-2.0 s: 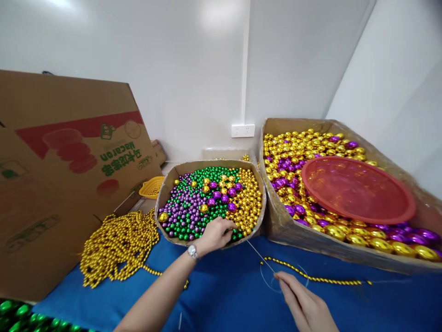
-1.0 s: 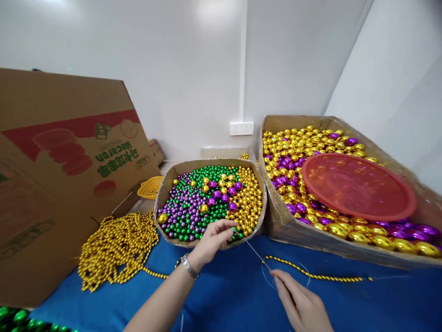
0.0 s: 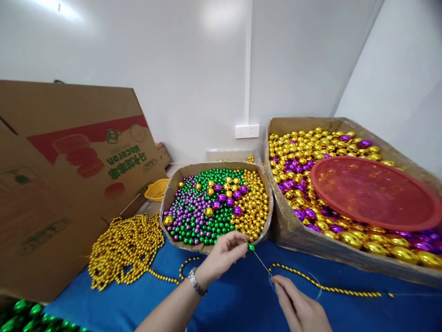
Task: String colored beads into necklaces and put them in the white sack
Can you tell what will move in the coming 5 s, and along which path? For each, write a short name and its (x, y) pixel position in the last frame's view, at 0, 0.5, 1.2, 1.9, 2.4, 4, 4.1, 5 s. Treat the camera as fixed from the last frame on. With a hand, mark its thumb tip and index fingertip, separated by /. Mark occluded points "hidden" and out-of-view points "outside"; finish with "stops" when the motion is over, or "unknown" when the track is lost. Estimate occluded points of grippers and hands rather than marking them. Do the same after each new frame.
long beading needle: (262, 261) (255, 259) (251, 263) (252, 264) (256, 271) (256, 269) (258, 270) (252, 269)
small green bead: (251, 247) (267, 274) (264, 278) (265, 282) (266, 283) (267, 286) (268, 287) (264, 287)
large gold bead: (209, 212) (220, 218) (228, 234) (229, 237) (239, 253) (258, 273) (259, 273) (254, 272)
left hand: (245, 243)/(247, 236) (218, 217)/(219, 213) (224, 230)/(229, 226) (224, 233)/(229, 229) (238, 254)/(241, 243) (214, 228)/(218, 228) (212, 228)/(216, 228) (217, 228)/(219, 223)
right hand: (284, 290)/(273, 278) (277, 288)/(268, 278) (275, 294)/(264, 281) (279, 300)/(266, 284) (276, 296)/(266, 286) (276, 299)/(269, 290) (277, 300)/(270, 291) unknown

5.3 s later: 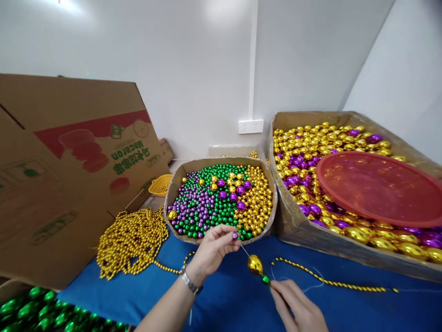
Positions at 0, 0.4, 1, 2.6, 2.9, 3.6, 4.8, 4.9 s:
long beading needle: (253, 261) (253, 262) (256, 275) (236, 312) (233, 307) (241, 298) (243, 299) (246, 297)
small green bead: (266, 279) (266, 281) (270, 291) (270, 300) stops
large gold bead: (255, 265) (255, 266) (257, 277) (268, 312) stops
small purple bead: (235, 235) (236, 239) (240, 259) (267, 322) hidden hidden hidden hidden
extra-large green bead: hidden hidden hidden hidden hidden (209, 282) (235, 301) (238, 298)
left hand: (234, 234)/(235, 230) (235, 237)/(237, 233) (244, 261)/(243, 250) unknown
right hand: (276, 293)/(266, 282) (277, 295)/(267, 282) (282, 306)/(271, 292) outside/(250, 320) outside/(248, 323) outside/(259, 321) (266, 329)/(255, 315) (268, 328)/(257, 314)

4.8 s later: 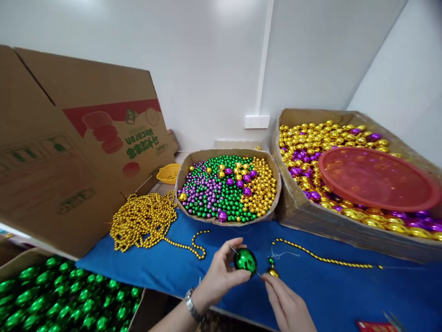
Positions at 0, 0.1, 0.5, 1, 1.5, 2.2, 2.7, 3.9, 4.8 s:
long beading needle: (250, 265) (252, 263) (264, 253) (266, 247) (262, 253) (257, 244) (248, 246) (255, 255) (260, 242)
large gold bead: (274, 274) (274, 274) (276, 281) (279, 281) (279, 282) (281, 275) (282, 271) stops
extra-large green bead: (244, 262) (247, 259) (270, 262) (274, 260) (269, 262) (263, 267) (259, 273) (268, 289) (272, 288)
small gold bead: hidden hidden hidden (250, 219) (248, 231) (264, 260) (255, 275) (274, 307) (280, 305)
large purple bead: (222, 216) (222, 216) (222, 216) (222, 216) (222, 216) (222, 216) (230, 218) (240, 237) (267, 253)
left hand: (250, 277)/(243, 241) (253, 276)/(246, 240) (246, 211)/(250, 207) (250, 217)/(252, 214) (248, 231)/(249, 225) (247, 231)/(250, 223) (230, 213)/(231, 209) (249, 243)/(238, 227) (242, 212)/(245, 209)
right hand: (270, 286)/(260, 276) (272, 285)/(262, 276) (287, 284)/(277, 276) (291, 285)/(283, 277) (289, 288)/(278, 276) (271, 263)/(262, 255) (270, 275)/(260, 267) (272, 277)/(260, 269) (283, 274)/(273, 265)

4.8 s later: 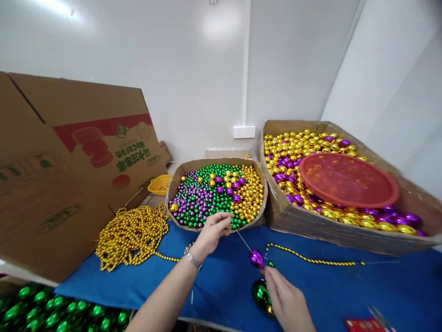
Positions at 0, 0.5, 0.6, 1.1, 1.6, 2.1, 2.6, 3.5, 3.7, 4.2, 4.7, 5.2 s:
long beading needle: (249, 248) (246, 251) (246, 251) (246, 248) (239, 251) (240, 254) (242, 254) (252, 250) (248, 252) (246, 255) (244, 254) (235, 218)
extra-large green bead: (261, 293) (261, 295) (260, 295) (261, 294) (259, 294) (259, 294) (259, 294) (258, 291) (258, 291) (259, 292) (257, 292) (248, 281)
small gold bead: (269, 310) (268, 310) (269, 310) (269, 309) (268, 310) (267, 311) (266, 312) (260, 303) (260, 305) (261, 307) (259, 305) (238, 269)
large purple bead: (256, 258) (253, 261) (253, 261) (255, 260) (248, 263) (250, 265) (247, 262) (261, 265) (257, 266) (257, 269) (253, 265) (240, 261)
small green bead: hidden (231, 227) (231, 227) (246, 249) (239, 252) (241, 254) (238, 252) (254, 253) (250, 255) (248, 257) (245, 256) hidden
large gold bead: (173, 207) (173, 207) (173, 207) (194, 217) (219, 228) (225, 231) (229, 239) (245, 241) (241, 242) (238, 245) (237, 246) (244, 254)
small purple bead: hidden hidden hidden hidden hidden hidden hidden hidden hidden (225, 230) (231, 239) hidden
left hand: (231, 219)/(235, 216) (229, 225)/(232, 224) (230, 225)/(233, 225) (184, 206)/(186, 200) (216, 221)/(220, 218) (223, 227)/(223, 222) (232, 240)/(230, 230) (212, 219)/(216, 213) (212, 216)/(215, 216) (224, 227)/(227, 224) (232, 234)/(231, 234) (239, 213)/(240, 214)
right hand: (270, 277)/(262, 270) (268, 278)/(259, 270) (268, 278)/(259, 271) (268, 280)/(260, 269) (261, 280)/(253, 273) (264, 282)/(255, 276) (263, 280)/(253, 271) (268, 276)/(268, 265) (265, 276)/(264, 265) (266, 279)/(264, 269) (262, 274)/(257, 264) (243, 239)/(237, 241)

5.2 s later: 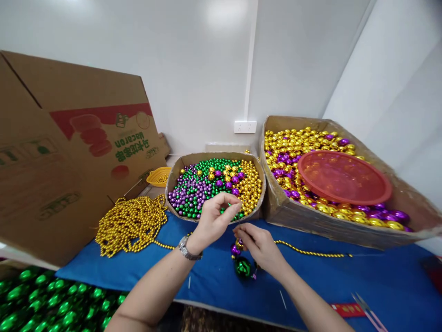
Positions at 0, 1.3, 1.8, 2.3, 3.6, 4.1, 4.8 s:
long beading needle: (233, 208) hidden (339, 224) (258, 245) (240, 259) (242, 262) (245, 265)
extra-large green bead: (242, 267) (241, 231) stops
small gold bead: (233, 257) (233, 239) stops
large gold bead: (240, 243) (256, 254) stops
extra-large green bead: hidden hidden hidden (116, 251) (212, 245) (218, 250) (233, 254)

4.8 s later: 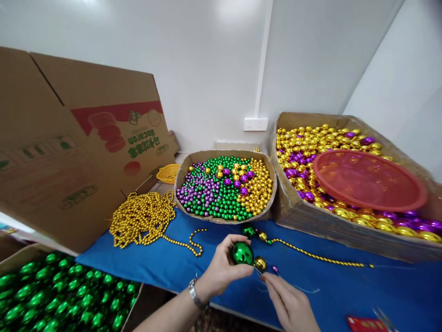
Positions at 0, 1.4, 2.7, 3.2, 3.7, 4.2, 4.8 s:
long beading needle: (254, 267) (257, 253) (263, 229) (262, 231) (253, 234) (252, 240) (250, 234)
extra-large green bead: (242, 255) (261, 258) (263, 264) (265, 263) (263, 262) (259, 264) (260, 265)
large purple bead: (244, 191) (244, 191) (244, 191) (242, 199) (240, 208) (243, 221) (254, 238)
left hand: (252, 271)/(247, 239) (239, 223)/(240, 224) (257, 197)/(259, 193) (248, 194)/(252, 190) (239, 208)/(238, 201) (242, 220)/(240, 211) (240, 216)/(240, 209)
right hand: (270, 285)/(258, 276) (280, 282)/(270, 272) (268, 252)/(261, 248) (270, 252)/(262, 247) (270, 260)/(261, 254) (265, 262)/(257, 256) (268, 264)/(260, 257)

